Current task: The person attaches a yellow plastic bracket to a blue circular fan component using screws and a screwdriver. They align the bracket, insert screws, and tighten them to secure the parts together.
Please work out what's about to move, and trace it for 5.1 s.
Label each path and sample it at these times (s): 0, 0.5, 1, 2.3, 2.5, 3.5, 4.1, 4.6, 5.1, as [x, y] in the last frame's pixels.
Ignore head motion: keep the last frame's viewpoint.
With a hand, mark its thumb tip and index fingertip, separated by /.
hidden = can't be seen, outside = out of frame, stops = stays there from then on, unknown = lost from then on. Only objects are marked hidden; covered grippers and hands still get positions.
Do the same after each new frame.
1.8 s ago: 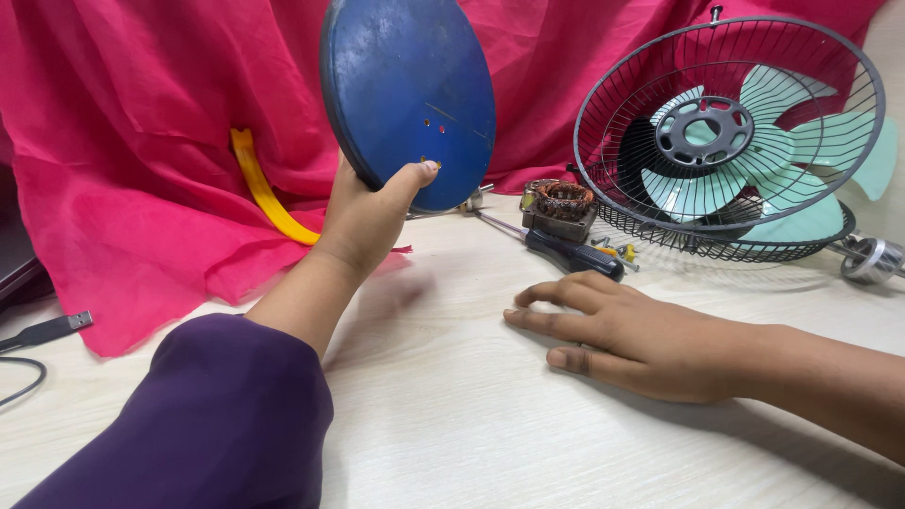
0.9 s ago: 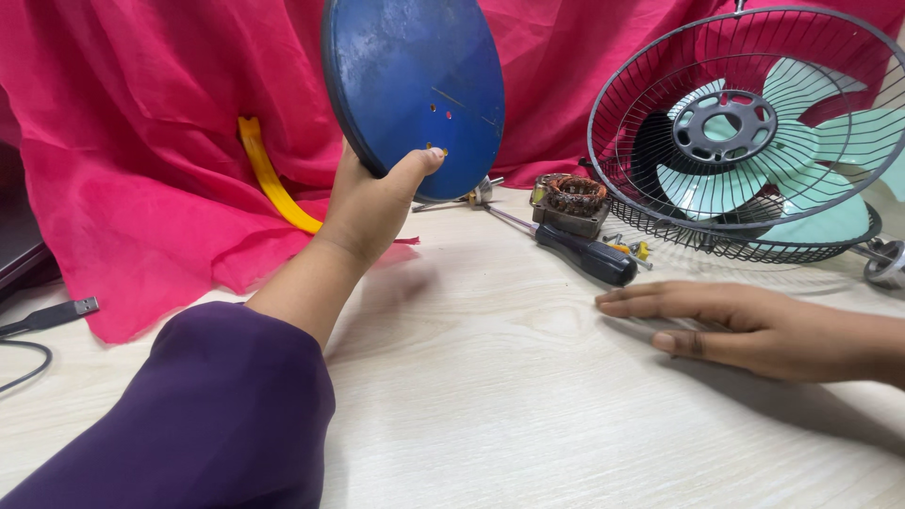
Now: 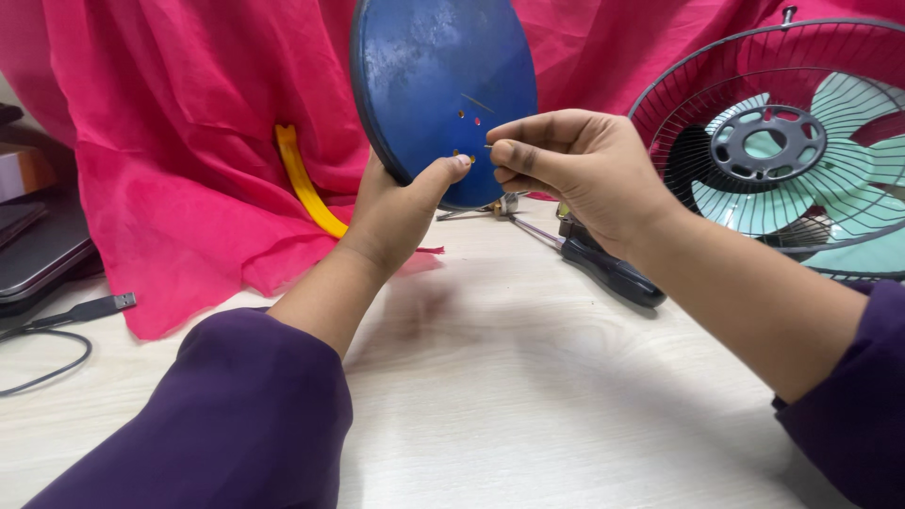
blue circular fan base: [447, 91] [429, 89] [438, 96] [428, 90] [430, 95] [447, 104] [481, 95] [517, 86] [460, 106]
yellow curved plastic bracket: [308, 195] [297, 190] [302, 186] [301, 185] [300, 183] [420, 166] [439, 136] [428, 102] [433, 133]
small metal screw: [489, 146] [465, 130] [465, 135] [463, 128] [471, 136] hidden [510, 119] [535, 91] [491, 137]
left hand: [461, 163]/[460, 138] [448, 149]/[447, 127] [469, 169]/[440, 111] [486, 180]/[461, 133] [486, 212]/[469, 150] [463, 177]/[434, 98] [433, 181]/[437, 97] [446, 149]/[424, 62] [464, 166]/[435, 72]
right hand: [510, 149]/[501, 139] [483, 131]/[469, 131] [485, 126]/[465, 130] [487, 118]/[474, 129] [490, 115]/[467, 136] [486, 126]/[473, 143] [525, 105]/[511, 130] [549, 82]/[532, 104] [502, 124]/[482, 146]

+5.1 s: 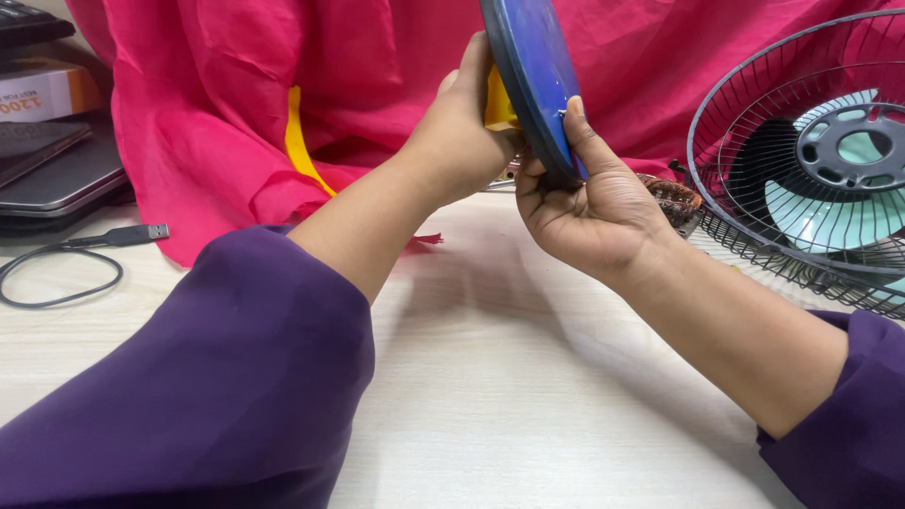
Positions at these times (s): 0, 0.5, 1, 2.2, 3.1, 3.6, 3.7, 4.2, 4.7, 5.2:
blue circular fan base: [534, 73] [546, 78] [535, 82] [552, 67] [541, 71] [560, 83] [557, 80] [552, 78] [562, 66] [517, 70]
yellow curved plastic bracket: [498, 102] [522, 103] [334, 148] [536, 121] [520, 108] [532, 106] [530, 107] [531, 111] [540, 99] [501, 107]
small metal screw: [561, 112] [573, 107] [566, 112] hidden [554, 96] [569, 100] [567, 99] [560, 97] [566, 84] [542, 118]
left hand: [525, 140]/[509, 35] [519, 149]/[523, 37] [509, 186]/[508, 114] [548, 72]/[541, 55] [527, 99]/[528, 66] [539, 86]/[511, 45] [538, 83]/[509, 49] [536, 91]/[506, 66] [545, 79]/[517, 55] [563, 123]/[483, 80]
right hand: [578, 98]/[550, 119] [592, 88]/[570, 123] [582, 93]/[566, 135] [581, 85]/[559, 136] [550, 133]/[559, 102] [566, 125]/[557, 112] [559, 132]/[558, 106] [546, 134]/[551, 101] [549, 132]/[561, 88] [522, 170]/[530, 116]

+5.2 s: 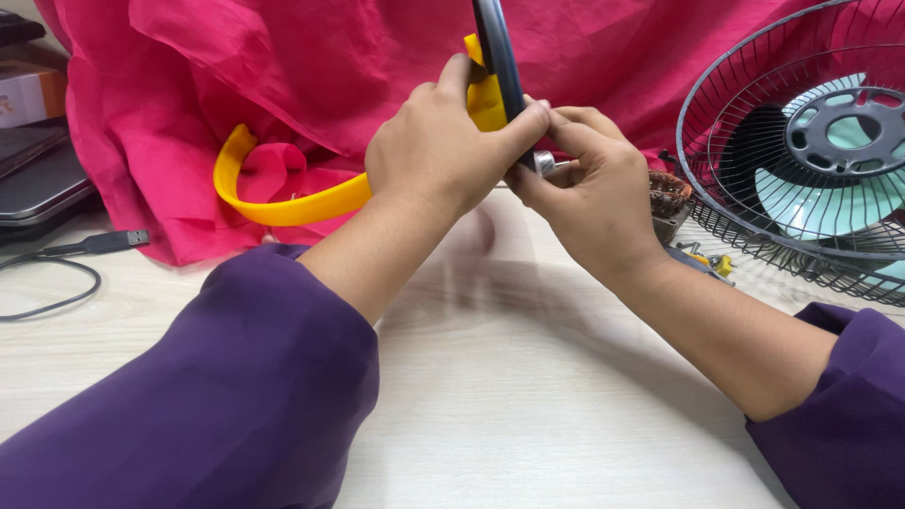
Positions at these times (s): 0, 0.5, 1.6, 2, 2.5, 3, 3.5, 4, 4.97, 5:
blue circular fan base: [499, 64] [515, 118] [504, 112] [493, 123] [481, 121] [471, 123] [473, 123] [478, 123] stops
yellow curved plastic bracket: [485, 102] [311, 211] [321, 205] [324, 202] [317, 197] [313, 199] [316, 201] stops
small metal screw: [526, 112] [506, 143] [504, 150] [485, 153] [468, 149] [457, 153] [459, 155] [467, 157] stops
black-handled screwdriver: hidden [678, 270] [678, 270] [678, 270] [610, 240] [612, 326] [610, 292] [611, 216] [618, 208] [617, 208]
left hand: [547, 116]/[466, 75] [503, 164]/[462, 95] [496, 175]/[459, 98] [491, 165]/[449, 89] [475, 163]/[438, 85] [465, 165]/[426, 90] [468, 168]/[426, 92] [474, 169]/[428, 94] [474, 173]/[433, 97] [474, 174]/[435, 97]
right hand: [507, 164]/[514, 110] [512, 207]/[504, 144] [509, 209]/[489, 160] [563, 206]/[538, 179] [625, 250]/[621, 201] [604, 247]/[619, 286] [623, 316]/[620, 284] [615, 243]/[610, 201] [614, 236]/[617, 191] [615, 236]/[622, 194]

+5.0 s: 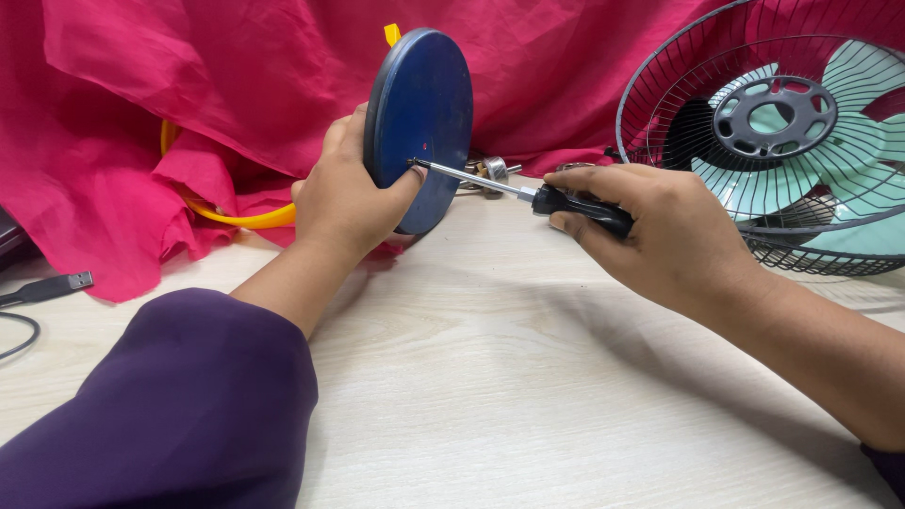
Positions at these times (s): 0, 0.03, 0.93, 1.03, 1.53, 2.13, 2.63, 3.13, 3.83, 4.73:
blue circular fan base: [420, 127] [420, 128] [469, 134] [469, 134] [464, 127] [463, 136] [460, 139] [462, 132] [468, 133] [487, 93]
yellow curved plastic bracket: [262, 219] [262, 220] [265, 181] [264, 182] [273, 201] [413, 123] [426, 132] [420, 117] [422, 103] [458, 130]
small metal screw: [413, 161] [413, 162] [436, 172] [436, 174] [442, 167] [438, 168] [441, 164] [444, 160] [443, 165] hidden
black-handled screwdriver: [542, 199] [542, 200] [550, 230] [549, 233] [554, 229] [548, 233] [554, 243] [555, 232] [541, 248] [538, 252]
left hand: [418, 176]/[370, 103] [419, 177]/[372, 103] [432, 211]/[424, 112] [435, 211]/[427, 112] [437, 206]/[423, 103] [435, 191]/[425, 95] [429, 192]/[436, 102] [435, 195]/[434, 96] [444, 188]/[429, 80] [461, 149]/[472, 78]
right hand: [555, 226]/[554, 182] [556, 226]/[560, 184] [548, 267]/[573, 232] [548, 262]/[570, 244] [548, 269]/[575, 237] [547, 236]/[560, 266] [543, 264]/[561, 254] [559, 223]/[555, 259] [541, 272]/[521, 232] [468, 219]/[496, 85]

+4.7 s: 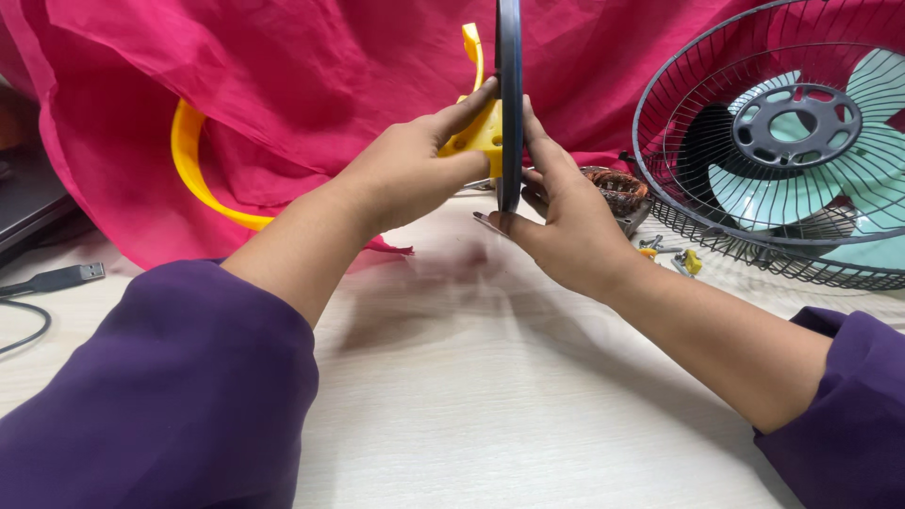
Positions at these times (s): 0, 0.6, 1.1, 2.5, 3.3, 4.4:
blue circular fan base: [509, 99] [484, 97] [462, 77] [392, 72] [385, 74] [411, 78]
yellow curved plastic bracket: [478, 134] [245, 188] [417, 184] [339, 192] stops
small metal screw: hidden hidden [475, 112] [437, 111] [434, 113] [455, 120]
left hand: [481, 154]/[494, 84] [510, 137]/[487, 78] [443, 109]/[451, 89] [463, 127]/[455, 111] [463, 136]/[451, 106] [503, 166]/[487, 125]
right hand: [486, 223]/[519, 91] [485, 234]/[497, 117] [478, 198]/[491, 87] [482, 145]/[492, 50] [483, 144]/[492, 44] [502, 132]/[538, 41]

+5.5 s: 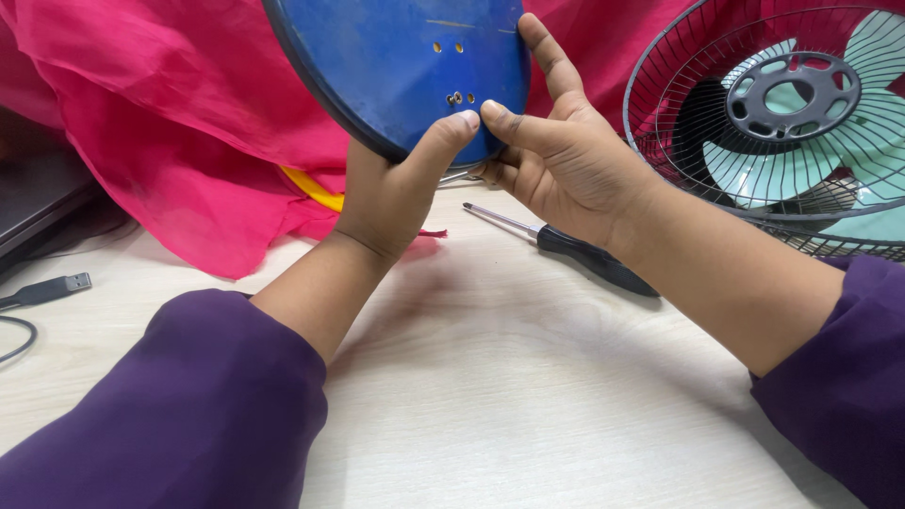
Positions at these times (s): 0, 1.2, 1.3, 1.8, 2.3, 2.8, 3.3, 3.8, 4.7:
blue circular fan base: [402, 62] [406, 68] [407, 68] [436, 62] [433, 59] [425, 57] [417, 61] stops
yellow curved plastic bracket: [317, 191] [309, 192] [309, 193] [290, 198] [287, 198] [296, 199] [301, 200] stops
small metal screw: [454, 98] [458, 109] [459, 111] [460, 93] [449, 86] [445, 81] [440, 88] [441, 97] [439, 103]
left hand: [468, 119]/[468, 92] [475, 137]/[471, 106] [479, 139]/[476, 107] [463, 120]/[445, 63] [491, 120]/[419, 82] [482, 109]/[441, 99] [466, 111]/[437, 100] [467, 119]/[437, 103] [464, 122]/[436, 103]
right hand: [495, 109]/[526, 22] [491, 117]/[514, 25] [494, 119]/[517, 28] [486, 117]/[503, 90] [485, 118]/[467, 128] [479, 110]/[457, 122] [474, 113]/[454, 118] [478, 118]/[459, 114] [474, 123]/[455, 119]

